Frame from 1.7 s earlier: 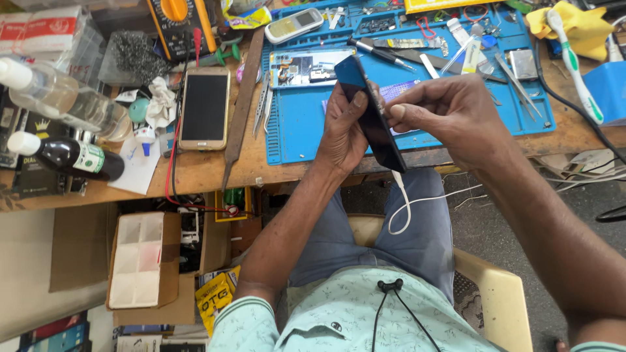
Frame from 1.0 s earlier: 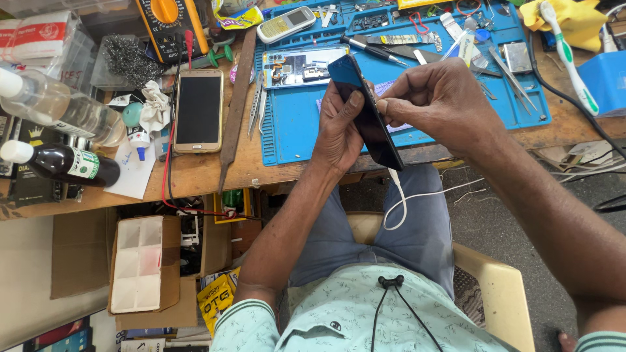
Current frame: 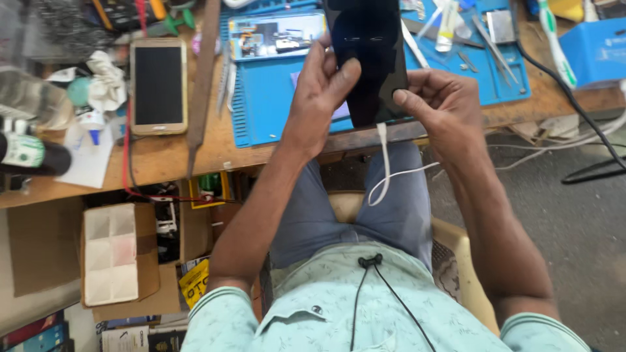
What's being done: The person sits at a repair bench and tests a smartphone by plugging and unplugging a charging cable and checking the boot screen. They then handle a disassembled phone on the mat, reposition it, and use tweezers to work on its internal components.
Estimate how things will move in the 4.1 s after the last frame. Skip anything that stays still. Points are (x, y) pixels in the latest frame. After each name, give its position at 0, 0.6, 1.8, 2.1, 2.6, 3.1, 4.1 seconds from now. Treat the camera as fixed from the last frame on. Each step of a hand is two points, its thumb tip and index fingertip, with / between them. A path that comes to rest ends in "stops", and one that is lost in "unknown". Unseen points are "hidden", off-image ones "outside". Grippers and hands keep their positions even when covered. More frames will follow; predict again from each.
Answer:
black smartphone with open back: (368, 54) (327, 48) (346, 59) (365, 72) (315, 45) (306, 58) (318, 54)
white charging cable: (379, 196) (462, 167) (402, 200) (388, 210) (401, 169) (388, 185) (381, 198)
left hand: (359, 71)/(356, 43) (351, 114)/(342, 81) (374, 124)/(362, 96) (387, 118)/(378, 94) (334, 89)/(336, 77) (323, 90)/(325, 85) (355, 106)/(350, 86)
right hand: (395, 96)/(393, 80) (372, 130)/(369, 129) (385, 136)/(385, 136) (388, 157)/(385, 156) (392, 121)/(389, 108) (361, 107)/(359, 99) (372, 116)/(371, 115)

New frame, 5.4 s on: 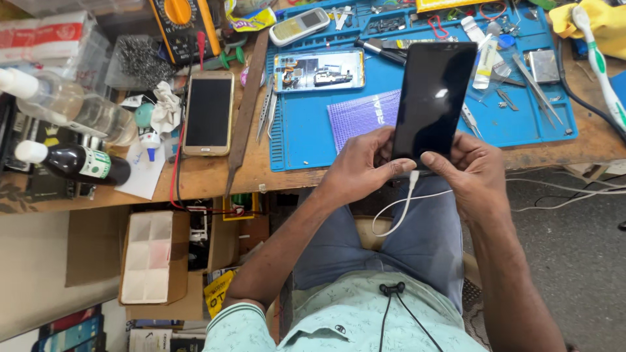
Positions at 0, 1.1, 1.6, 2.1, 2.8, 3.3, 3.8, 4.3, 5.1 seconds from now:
black smartphone with open back: (434, 103) (434, 106) (423, 99) (445, 98) (365, 135) (364, 127) (358, 131) (359, 124) (354, 124)
white charging cable: (383, 233) (400, 244) (382, 225) (388, 226) (440, 164) (448, 200) (424, 139) (444, 191) (449, 195)
left hand: (410, 165)/(404, 140) (354, 151)/(342, 118) (396, 171)/(390, 142) (414, 165)/(411, 139) (381, 146)/(380, 131) (378, 137)/(389, 127) (372, 175)/(386, 133) (387, 150)/(399, 118) (385, 151)/(400, 120)
right hand: (423, 157)/(428, 137) (440, 152)/(439, 138) (421, 153)/(424, 138) (435, 164)/(450, 151) (424, 169)/(427, 136) (446, 136)/(443, 124) (435, 142)/(433, 131) (433, 132)/(430, 127) (433, 128)/(431, 115)

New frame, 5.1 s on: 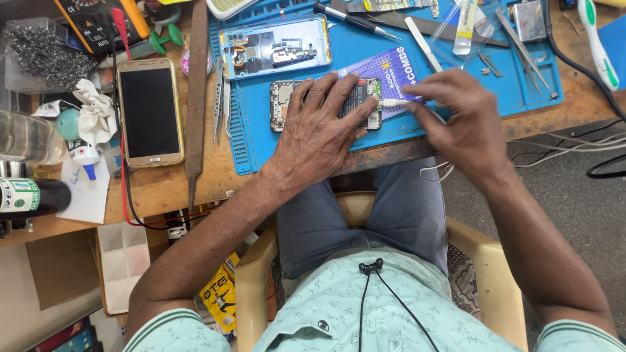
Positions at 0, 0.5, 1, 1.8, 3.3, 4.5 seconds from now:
white charging cable: (434, 176) (454, 139) stops
small black speaker module: (294, 55) (296, 55) (308, 33) (328, 25) (324, 33) (330, 16)
left hand: (362, 134)/(377, 99) (280, 60)/(280, 47) (292, 34)/(296, 26) (315, 33)/(314, 26) (308, 28)/(315, 26) (295, 32)/(294, 24)
right hand: (413, 104)/(409, 90) (463, 67)/(466, 54) (427, 39)/(425, 21) (337, 30)/(330, 10) (344, 30)/(343, 25) (348, 14)/outside

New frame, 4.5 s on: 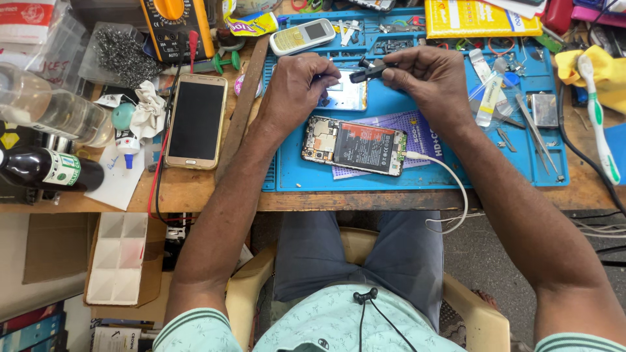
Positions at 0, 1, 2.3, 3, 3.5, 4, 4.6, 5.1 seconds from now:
small black speaker module: (370, 72) hidden (507, 104) (494, 112) (467, 113) (404, 50) (405, 62) (404, 63)
left hand: (337, 80)/(338, 74) (336, 60)/(333, 57) (380, 190)/(401, 155) (386, 189)/(397, 152) (390, 135)/(395, 113) (381, 61)/(376, 53) (386, 79)/(386, 53) (386, 76)/(383, 53)
right hand: (386, 75)/(385, 61) (524, 52)/(474, 76) (512, 122)/(535, 112) (501, 130)/(520, 121) (496, 113)/(501, 108) unknown

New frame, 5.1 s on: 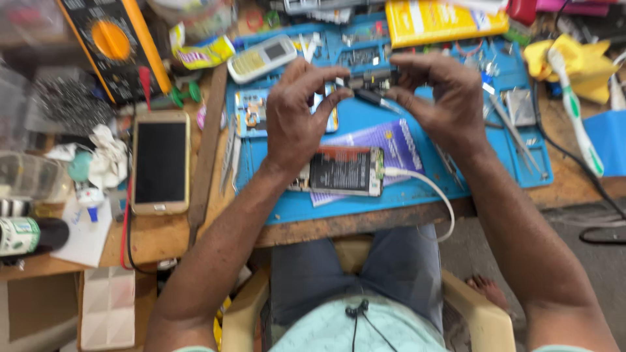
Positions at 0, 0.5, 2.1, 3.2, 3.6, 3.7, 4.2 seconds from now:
small black speaker module: (371, 79) (366, 81) (371, 117) stops
left hand: (353, 95)/(347, 71) (355, 96)/(330, 100) (329, 99)/(318, 88) (379, 207)/(373, 162) (366, 200)/(372, 166) (366, 201)/(371, 167) (369, 204)/(370, 163)
right hand: (390, 94)/(397, 62) (401, 92)/(405, 86) (404, 125)/(405, 104) (393, 177)/(387, 163) (536, 121)/(529, 109) (554, 125)/(553, 112) (471, 117)/(472, 108)

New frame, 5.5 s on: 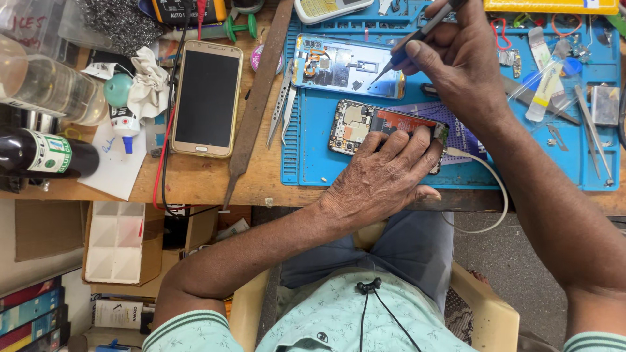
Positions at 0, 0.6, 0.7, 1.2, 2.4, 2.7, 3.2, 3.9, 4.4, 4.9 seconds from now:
black and silver precision screwdriver: (415, 41) (419, 41) (423, 38) (449, 27) (436, 34) (446, 31) (449, 34) (455, 31) (518, 106) (514, 113)
left hand: (435, 198)/(436, 141) (434, 196)/(435, 142) (435, 196)/(436, 140) (379, 90)/(376, 75) (369, 75)/(367, 76) (373, 69)/(371, 74) (370, 65)/(372, 75) (361, 69)/(360, 69) (424, 198)/(438, 151) (428, 194)/(435, 144)
right hand: (412, 47)/(431, 15) (420, 47)/(439, 19) (425, 43)/(445, 16) (446, 31)/(467, 4) (432, 40)/(452, 10) (432, 42)/(461, 14) (435, 46)/(463, 17) (458, 34)/(474, 11) (498, 121)/(600, 81) (482, 123)/(572, 86)

